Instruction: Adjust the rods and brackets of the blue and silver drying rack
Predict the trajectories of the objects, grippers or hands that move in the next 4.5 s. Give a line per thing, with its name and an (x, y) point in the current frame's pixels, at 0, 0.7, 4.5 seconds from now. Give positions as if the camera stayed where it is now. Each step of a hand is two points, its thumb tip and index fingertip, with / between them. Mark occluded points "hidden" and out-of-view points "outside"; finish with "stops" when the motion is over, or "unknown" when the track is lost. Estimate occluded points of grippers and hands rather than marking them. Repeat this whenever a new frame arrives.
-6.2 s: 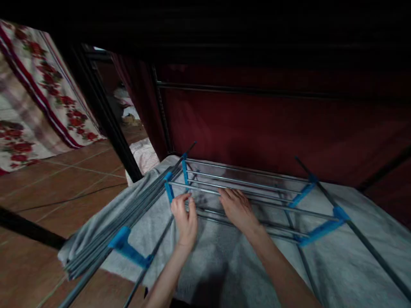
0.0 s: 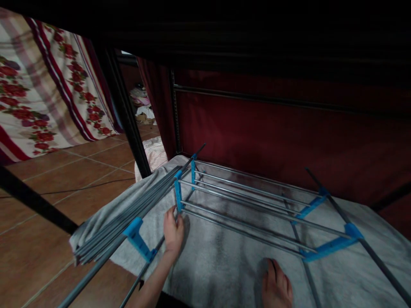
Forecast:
left hand: (179, 216)/(177, 206) (213, 151)/(217, 155) (249, 255)/(252, 253)

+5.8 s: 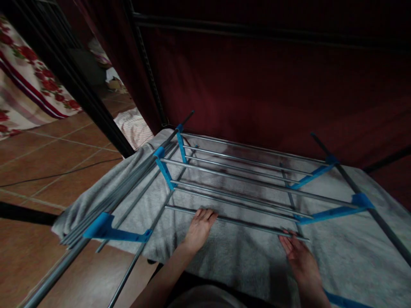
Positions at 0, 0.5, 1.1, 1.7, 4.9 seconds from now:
silver metal rod: (231, 221) (230, 221) (228, 218) (227, 219) (230, 234)
left hand: (209, 222)/(219, 216) (213, 221)/(216, 214) (217, 220)/(224, 215) (219, 221)/(224, 215) unknown

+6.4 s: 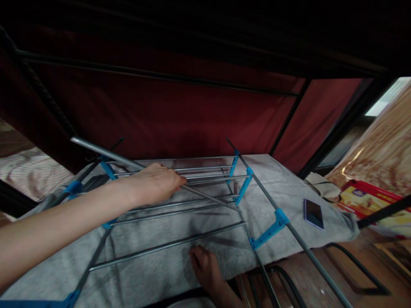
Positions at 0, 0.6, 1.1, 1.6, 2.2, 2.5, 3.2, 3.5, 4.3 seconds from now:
silver metal rod: (168, 180) (167, 195) (162, 222) (169, 231) (185, 231) (186, 227) (185, 225) (182, 224) (177, 221)
left hand: (177, 187)/(178, 191) (186, 201)/(192, 202) (187, 216)/(193, 219) (182, 229)/(191, 224) (179, 234)/(184, 233) (163, 235)/(167, 235) (144, 237)/(153, 234) (135, 238)/(146, 228) (127, 236)/(133, 230)
right hand: (193, 256)/(189, 259) (193, 257)/(188, 260) (194, 257)/(187, 257) (224, 226)/(222, 225) (238, 218)/(238, 219) unknown

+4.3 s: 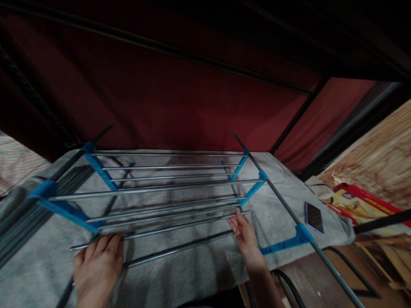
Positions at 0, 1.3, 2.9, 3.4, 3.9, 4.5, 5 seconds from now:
silver metal rod: (179, 226) (180, 235) (181, 239) (175, 237) (171, 233) (176, 231) (178, 231)
right hand: (238, 213)/(239, 216) (240, 222)/(240, 222) (234, 224)/(233, 224) (231, 234)/(232, 224) (231, 219)/(233, 215) (235, 211)/(236, 214) (236, 209)/(237, 213)

